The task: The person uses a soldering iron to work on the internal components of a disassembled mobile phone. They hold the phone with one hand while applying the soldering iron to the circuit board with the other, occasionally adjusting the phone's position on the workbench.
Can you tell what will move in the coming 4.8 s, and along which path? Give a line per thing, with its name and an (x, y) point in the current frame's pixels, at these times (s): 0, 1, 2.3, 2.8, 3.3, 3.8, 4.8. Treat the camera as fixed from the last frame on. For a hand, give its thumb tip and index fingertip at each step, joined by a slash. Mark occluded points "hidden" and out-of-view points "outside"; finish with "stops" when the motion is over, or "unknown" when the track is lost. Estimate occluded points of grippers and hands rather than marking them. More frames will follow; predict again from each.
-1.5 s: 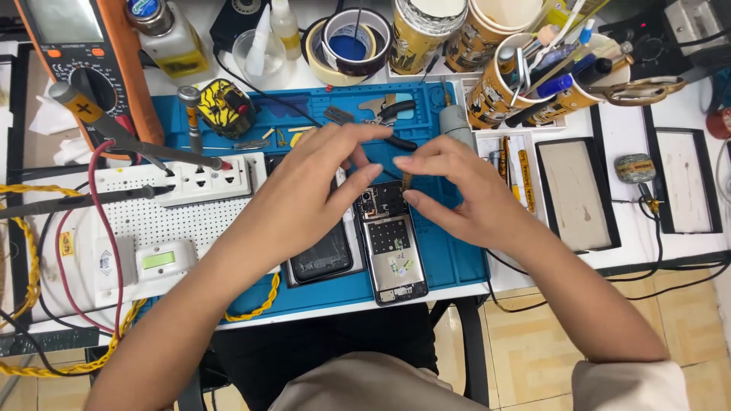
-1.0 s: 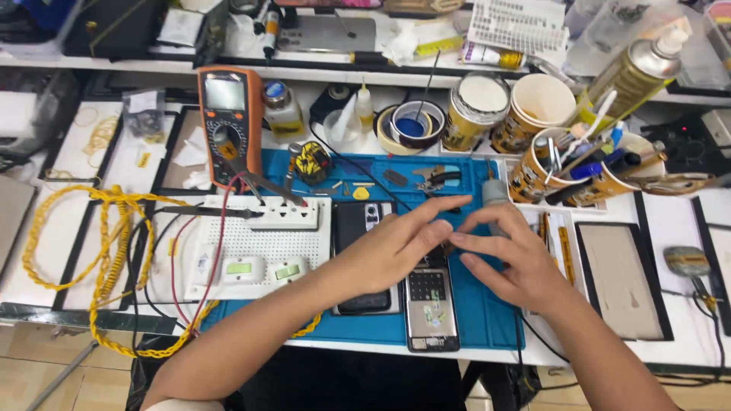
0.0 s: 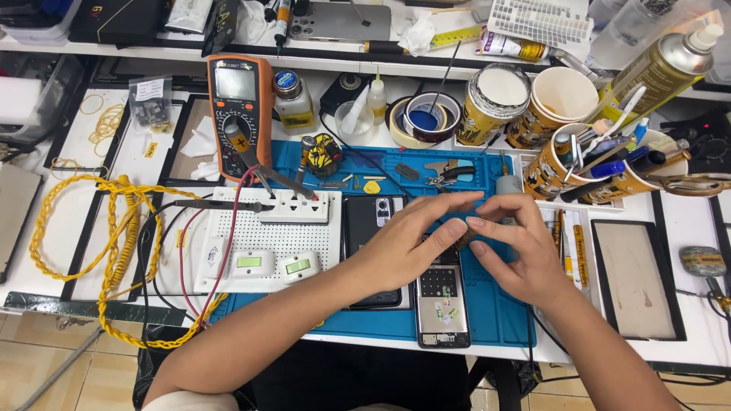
yellow patterned precision screwdriver: (468, 234) (482, 216) (479, 212) (471, 225) stops
left hand: (461, 224)/(479, 193) (435, 206)/(450, 191) (392, 242)/(386, 246) (420, 218)/(410, 219) (457, 216)/(476, 179) (451, 202)/(463, 172) (445, 204)/(462, 182)
right hand: (473, 240)/(468, 218) (471, 235)/(496, 188) (466, 232)/(490, 191) (455, 244)/(474, 210) (470, 236)/(479, 207) (480, 231)/(472, 208) (470, 237)/(472, 206)

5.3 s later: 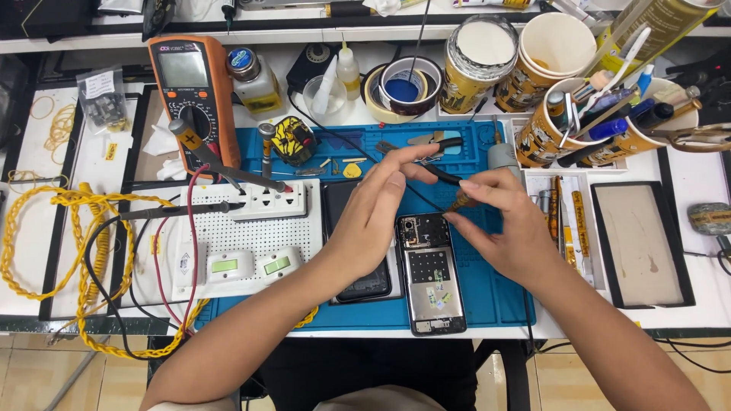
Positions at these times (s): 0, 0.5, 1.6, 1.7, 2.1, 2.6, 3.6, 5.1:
yellow patterned precision screwdriver: (461, 200) (456, 204) (482, 180) (480, 183) (470, 183) (456, 190) (495, 173) (479, 178)
left hand: (392, 183)/(435, 149) (397, 179)/(439, 160) (435, 228)/(433, 204) (447, 237)/(438, 215) (406, 232)/(394, 234) (374, 236)/(350, 248) (436, 226)/(432, 218) (339, 400)/(387, 382)
right hand: (456, 212)/(466, 182) (449, 218)/(456, 188) (467, 200)/(515, 140) (462, 207)/(507, 154) (456, 205)/(492, 156) (445, 213)/(469, 168) (477, 192)/(525, 147) (463, 198)/(504, 154)

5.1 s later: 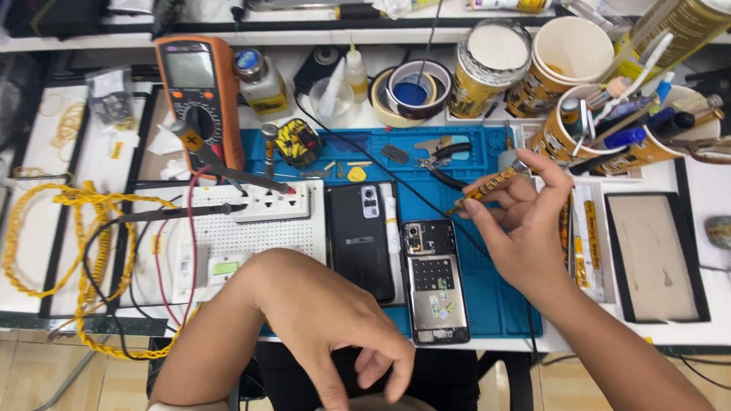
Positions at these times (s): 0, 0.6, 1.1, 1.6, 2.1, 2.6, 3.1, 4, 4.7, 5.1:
yellow patterned precision screwdriver: (489, 186) (466, 196) (446, 221) (445, 206) (443, 219) (440, 217) (436, 216) (456, 188) (454, 193) (434, 199)
left hand: outside/(388, 397) (415, 177)/(414, 177) (437, 209)/(443, 205) (417, 190)/(435, 141) (395, 168)/(432, 170) (422, 180)/(452, 169) (416, 178)/(445, 179) (405, 197)/(416, 180) (384, 236)/(382, 235) (369, 248)/(366, 244)
right hand: (472, 206)/(516, 162) (452, 218)/(482, 175) (440, 238)/(455, 205) (446, 212)/(443, 191) (462, 222)/(446, 199) (455, 221)/(441, 194) (448, 222)/(434, 194) (445, 211)/(472, 151) (434, 214)/(477, 164) (423, 219)/(447, 174)

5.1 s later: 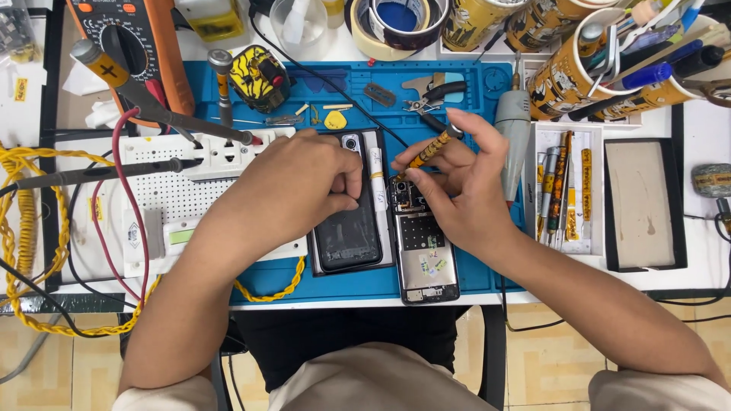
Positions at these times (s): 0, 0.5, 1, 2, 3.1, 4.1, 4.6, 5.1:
yellow patterned precision screwdriver: (429, 151) (424, 153) (392, 159) (395, 158) (400, 163) (413, 158) (413, 155) (406, 160)
left hand: (353, 207)/(350, 202) (345, 198)/(346, 199) (338, 193)/(342, 196) (333, 187)/(342, 189) (376, 170)/(428, 103) (366, 151)/(433, 69) (371, 146)/(426, 77) (371, 158)/(429, 85)
right hand: (414, 174)/(447, 121) (409, 177)/(439, 129) (398, 167)/(382, 136) (390, 171)/(395, 139) (415, 167)/(409, 145) (426, 158)/(418, 133) (411, 168)/(415, 132) (400, 170)/(406, 138)

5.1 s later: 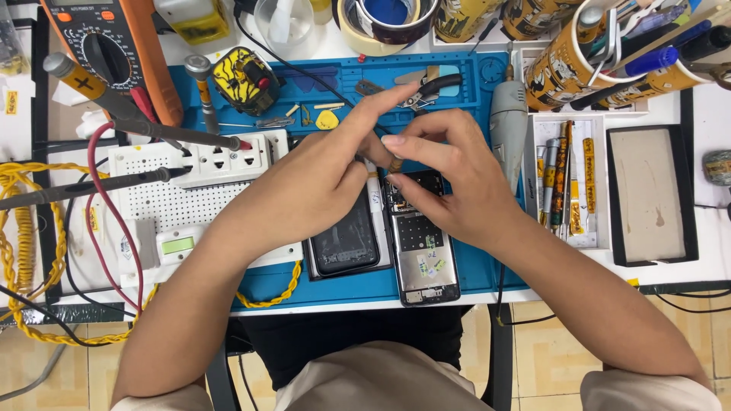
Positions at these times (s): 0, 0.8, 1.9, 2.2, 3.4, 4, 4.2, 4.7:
yellow patterned precision screwdriver: (395, 163) (444, 139) (393, 186) (398, 176) (403, 185) (401, 184) (399, 182) (397, 176)
left hand: (358, 163)/(414, 85) (395, 194)/(385, 188) (351, 194)/(354, 187) (394, 222)/(426, 121) (408, 200)/(414, 172) (421, 213)/(425, 185) (382, 195)/(398, 172) (358, 175)/(408, 91)
right hand: (390, 173)/(392, 142) (422, 169)/(476, 100) (393, 200)/(391, 166) (405, 188)/(400, 152) (411, 197)/(396, 163) (416, 184)/(402, 157) (410, 186)/(397, 160) (401, 187)/(400, 151)

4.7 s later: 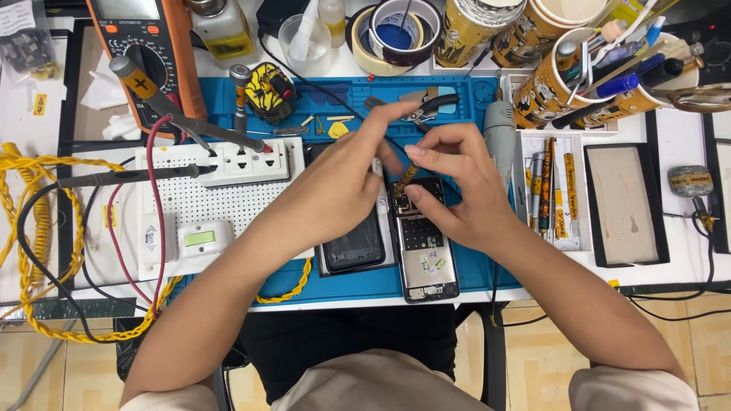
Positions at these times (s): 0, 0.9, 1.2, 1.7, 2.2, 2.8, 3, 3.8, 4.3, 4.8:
yellow patterned precision screwdriver: (408, 175) (440, 151) (425, 154) (419, 164) (416, 179) (419, 180) (412, 195) (420, 188) (420, 184) (410, 179)
left hand: (372, 174)/(418, 102) (404, 204)/(392, 195) (361, 218)/(357, 219) (386, 189)/(379, 189) (398, 204)/(419, 168) (418, 189)/(454, 145) (434, 206)/(417, 187) (439, 226)/(448, 167) (381, 198)/(438, 117) (365, 160)/(413, 113)
right hand: (409, 186)/(412, 152) (424, 176)/(464, 111) (414, 179)/(432, 124) (410, 189)/(424, 139) (418, 194)/(420, 162) (436, 183)/(422, 156) (422, 199)/(406, 175) (440, 186)/(426, 162) (432, 184)/(423, 157) (406, 193)/(406, 150)

